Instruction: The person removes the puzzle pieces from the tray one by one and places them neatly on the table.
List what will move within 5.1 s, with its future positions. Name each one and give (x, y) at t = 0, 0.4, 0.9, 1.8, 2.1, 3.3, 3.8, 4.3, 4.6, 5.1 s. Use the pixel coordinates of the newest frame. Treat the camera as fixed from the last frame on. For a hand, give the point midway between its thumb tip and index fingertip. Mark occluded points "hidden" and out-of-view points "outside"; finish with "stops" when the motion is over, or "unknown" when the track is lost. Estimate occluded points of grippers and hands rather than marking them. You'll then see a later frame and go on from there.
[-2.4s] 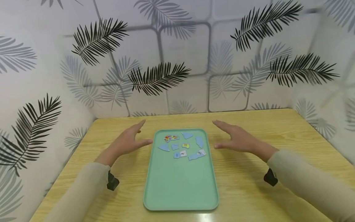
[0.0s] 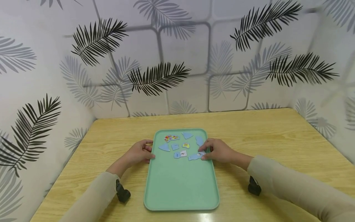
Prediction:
long blue and white puzzle piece: (197, 156) (197, 154) (203, 144) (221, 127) (223, 124) stops
right hand: (199, 152) (200, 149) (205, 142) (221, 126) (224, 123) (225, 121) (225, 121) (225, 121) (224, 120) (219, 122)

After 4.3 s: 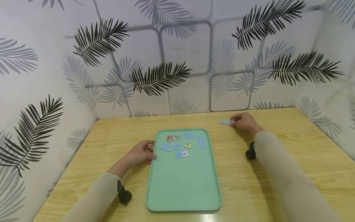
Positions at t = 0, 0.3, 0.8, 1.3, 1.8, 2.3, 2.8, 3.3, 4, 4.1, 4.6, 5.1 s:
right hand: (227, 121) (226, 120) (221, 122) (213, 127) (204, 133) (201, 137) (199, 138) (200, 140) (201, 141) stops

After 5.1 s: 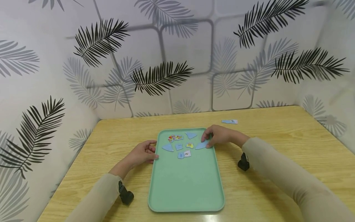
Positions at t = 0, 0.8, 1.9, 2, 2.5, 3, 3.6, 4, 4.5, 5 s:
long curved blue puzzle piece: (202, 145) (202, 145) (210, 135) (213, 135) (225, 134) (230, 128) stops
right hand: (203, 142) (204, 141) (212, 131) (214, 130) (226, 129) (231, 124) stops

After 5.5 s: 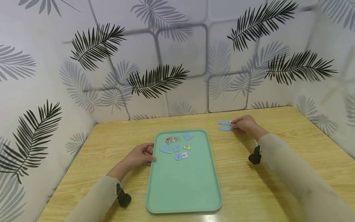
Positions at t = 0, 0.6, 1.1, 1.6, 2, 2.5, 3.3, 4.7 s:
triangular blue puzzle piece: (188, 137) (188, 137) (188, 137) (188, 137) (187, 136) (187, 136) (188, 137) (208, 132)
right hand: (228, 123) (218, 124) (204, 127) (192, 132) (189, 133) (187, 134) (186, 135) (205, 131)

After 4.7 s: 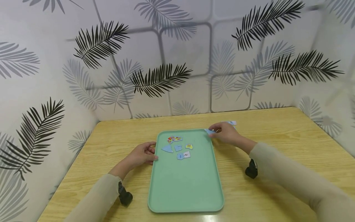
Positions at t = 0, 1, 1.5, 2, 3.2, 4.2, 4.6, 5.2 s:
triangular blue puzzle piece: (210, 132) (229, 135) (231, 135) stops
right hand: (207, 131) (225, 133) (227, 133) (227, 133) (227, 132) (212, 130) (201, 134) (190, 140)

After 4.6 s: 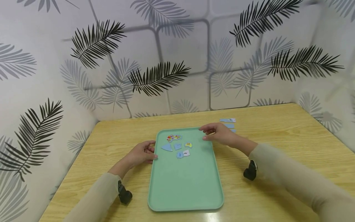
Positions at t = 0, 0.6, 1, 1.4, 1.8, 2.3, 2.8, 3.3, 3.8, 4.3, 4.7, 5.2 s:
small yellow puzzle piece: (189, 145) (189, 145) (189, 145) (189, 145) (189, 145) (189, 145) (192, 141) (204, 136) (218, 136) (228, 137) (232, 138) (232, 139)
right hand: (200, 132) (189, 138) (188, 140) (188, 142) (188, 143) (188, 144) (190, 140) (202, 135) (215, 135) (224, 136) (227, 137) (227, 138)

